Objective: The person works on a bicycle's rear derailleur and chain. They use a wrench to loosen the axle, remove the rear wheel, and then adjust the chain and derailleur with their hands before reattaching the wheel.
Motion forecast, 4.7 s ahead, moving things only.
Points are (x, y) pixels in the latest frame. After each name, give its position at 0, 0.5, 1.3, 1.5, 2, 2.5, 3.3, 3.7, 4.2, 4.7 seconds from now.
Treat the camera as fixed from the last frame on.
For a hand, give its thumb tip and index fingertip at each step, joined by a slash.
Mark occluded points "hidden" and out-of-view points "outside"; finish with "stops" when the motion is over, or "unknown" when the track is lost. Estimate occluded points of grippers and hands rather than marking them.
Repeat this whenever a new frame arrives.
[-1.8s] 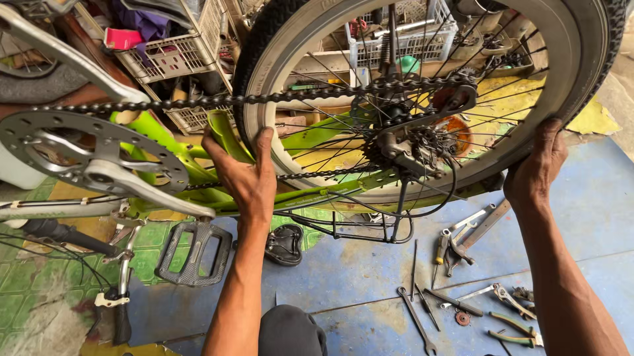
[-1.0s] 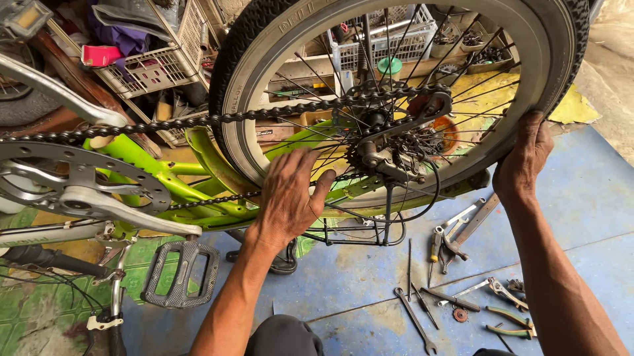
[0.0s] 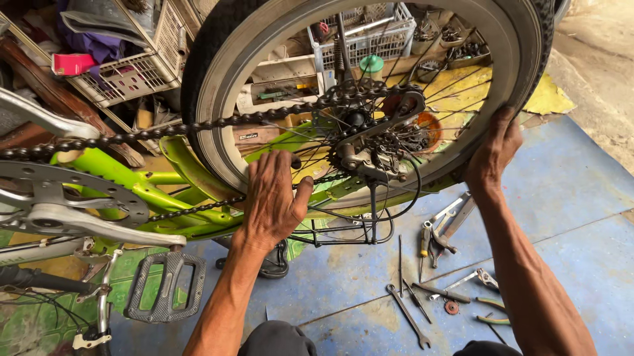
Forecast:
rear derailleur: (371, 155) (371, 155) (372, 162) (371, 164) (385, 152) (382, 150) (382, 142) (394, 135) (399, 131) (385, 154)
left hand: (308, 179)/(295, 164) (299, 181)/(286, 163) (357, 152)/(329, 180) (362, 151)/(340, 170) (389, 139)/(351, 152) (363, 160)/(351, 151) (368, 195)/(344, 158) (377, 201)/(349, 169) (388, 187)/(358, 170) (343, 129)/(350, 134)
right hand: (510, 110)/(490, 116) (496, 142)/(511, 123) (394, 166)/(387, 177) (390, 164)/(386, 181) (391, 166)/(377, 180) (382, 181)/(392, 142) (359, 157)/(395, 153) (373, 147)/(410, 123) (371, 137)/(406, 118) (363, 158)/(397, 124)

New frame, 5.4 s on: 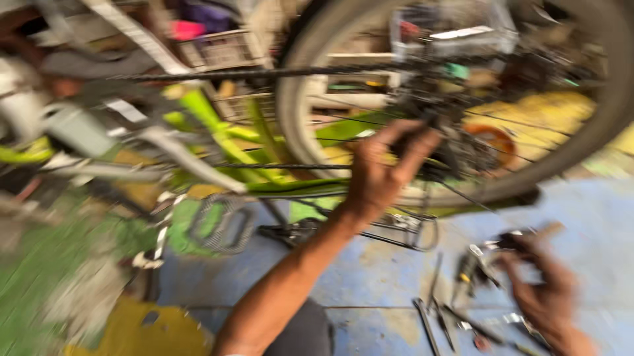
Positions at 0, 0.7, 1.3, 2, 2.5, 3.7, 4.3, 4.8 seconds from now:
rear derailleur: (436, 133) hidden hidden hidden hidden (413, 133) (410, 135) (400, 135)
dark bicycle chain: (297, 71) (297, 71) (253, 58) (249, 98) (242, 148) (312, 160) (312, 136) (305, 122)
left hand: (432, 141)/(433, 136) (101, 116)/(80, 95) (167, 78)/(177, 79) (135, 111)/(135, 110) (192, 191)/(190, 190) (394, 147)/(395, 147) (384, 141)/(370, 114) (402, 132)/(385, 103)
right hand: (504, 255)/(515, 234) (369, 119)/(358, 62) (272, 46)/(279, 48) (241, 119)/(248, 108) (285, 113)/(287, 92) (468, 104)/(459, 97) (462, 121)/(465, 91) (443, 175)/(438, 159)

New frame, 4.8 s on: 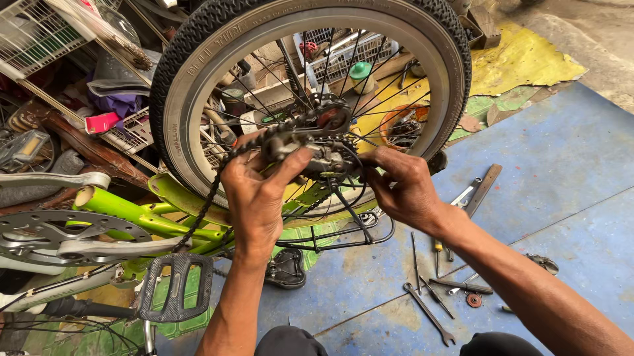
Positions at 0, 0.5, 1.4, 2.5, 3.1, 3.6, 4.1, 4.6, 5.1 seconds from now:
rear derailleur: (312, 153) (345, 136) (354, 130) (354, 142) (362, 140) (384, 141) (387, 133) (399, 133) (406, 131)
dark bicycle chain: (220, 176) (265, 169) (259, 164) (264, 172) (266, 177) (283, 193) (275, 200) (270, 213) (270, 213)
left hand: (305, 153)/(284, 133) (366, 140)/(336, 96) (373, 132)/(346, 83) (367, 157)/(344, 96) (368, 158)/(347, 97) (321, 193)/(314, 169) (341, 188)/(327, 179) (368, 226)/(370, 218) (364, 208)/(370, 193)
right hand: (368, 171)/(356, 159) (387, 184)/(370, 173) (382, 153)/(371, 161) (367, 178)/(367, 157) (362, 178)/(374, 161) (380, 172)/(388, 164) (386, 170)/(384, 156) (397, 164)/(398, 158) (400, 164)/(400, 159)

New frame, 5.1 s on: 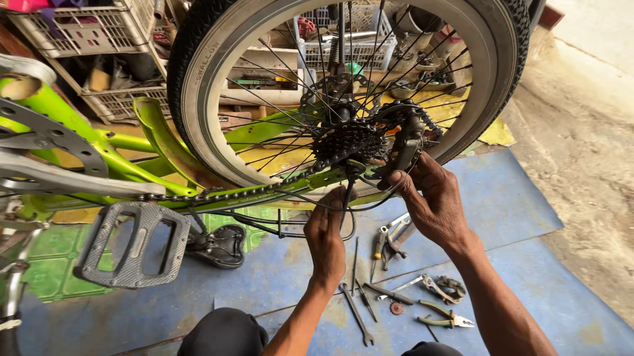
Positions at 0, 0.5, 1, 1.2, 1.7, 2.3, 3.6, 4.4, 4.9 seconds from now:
rear derailleur: (406, 143) (414, 139) (410, 144) (405, 147) (413, 149) (396, 150) (350, 189) (354, 164) (343, 137)
left hand: (336, 204)/(343, 191) (342, 184)/(347, 210) (338, 187)/(371, 192) (340, 188)/(366, 195) (343, 188)/(371, 200) (333, 190)/(362, 201) (281, 227)/(293, 209) (300, 191)/(328, 204) (325, 178)/(353, 189)
right hand: (392, 173)/(390, 168) (400, 170)/(395, 163) (394, 176)/(393, 163) (391, 177)/(391, 164) (394, 176)/(394, 173) (385, 176)/(391, 170) (353, 208)/(352, 200) (355, 188)/(352, 176) (369, 158)/(370, 143)

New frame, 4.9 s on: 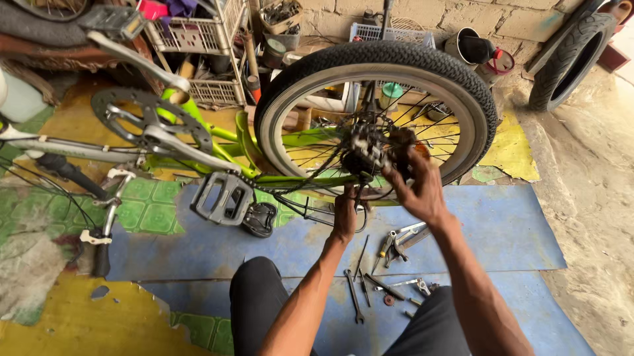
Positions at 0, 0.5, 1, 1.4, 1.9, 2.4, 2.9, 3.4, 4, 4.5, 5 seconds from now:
rear derailleur: (367, 150) (341, 157) (339, 161) (327, 157) (323, 163) (326, 161) (339, 155) (340, 152) (368, 164) (377, 159) (414, 150)
dark bicycle chain: (302, 182) (302, 182) (302, 182) (302, 182) (302, 182) (302, 182) (267, 179) (273, 183) (286, 183) (289, 180) (279, 173)
left hand: (348, 179)/(370, 193) (349, 181)/(312, 141) (336, 172)/(324, 149) (329, 170)/(322, 148) (330, 173)/(324, 149) (333, 176)/(332, 146) (339, 169)/(341, 135) (337, 158)/(327, 139) (346, 149)/(347, 133) (354, 153)/(354, 141) (350, 149)/(343, 143)
right hand: (383, 170)/(387, 159) (363, 172)/(364, 161) (384, 168)/(376, 158) (374, 168)/(375, 159) (368, 174)/(368, 169) (372, 180)/(372, 178) (367, 179)/(367, 175) (359, 181)/(361, 179) (370, 188)/(391, 164) (368, 176)/(386, 136) (394, 158)/(423, 132)

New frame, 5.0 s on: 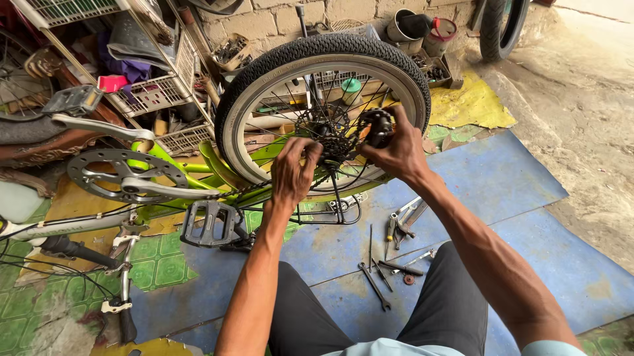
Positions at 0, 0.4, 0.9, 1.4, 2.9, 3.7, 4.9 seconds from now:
dark bicycle chain: (260, 188) (265, 192) (298, 150) (306, 160) (312, 160) (288, 193) (277, 196)
left hand: (319, 147)/(314, 145) (326, 184)/(314, 163) (298, 157)/(295, 157) (313, 158)/(311, 164) (319, 154)/(323, 161) (355, 176)/(334, 159) (339, 170)/(331, 161)
right hand: (362, 143)/(379, 111) (362, 158)/(381, 130) (355, 154)/(375, 126) (359, 155)/(377, 123) (361, 155)/(379, 128) (371, 145)/(385, 131) (370, 140)/(373, 141)

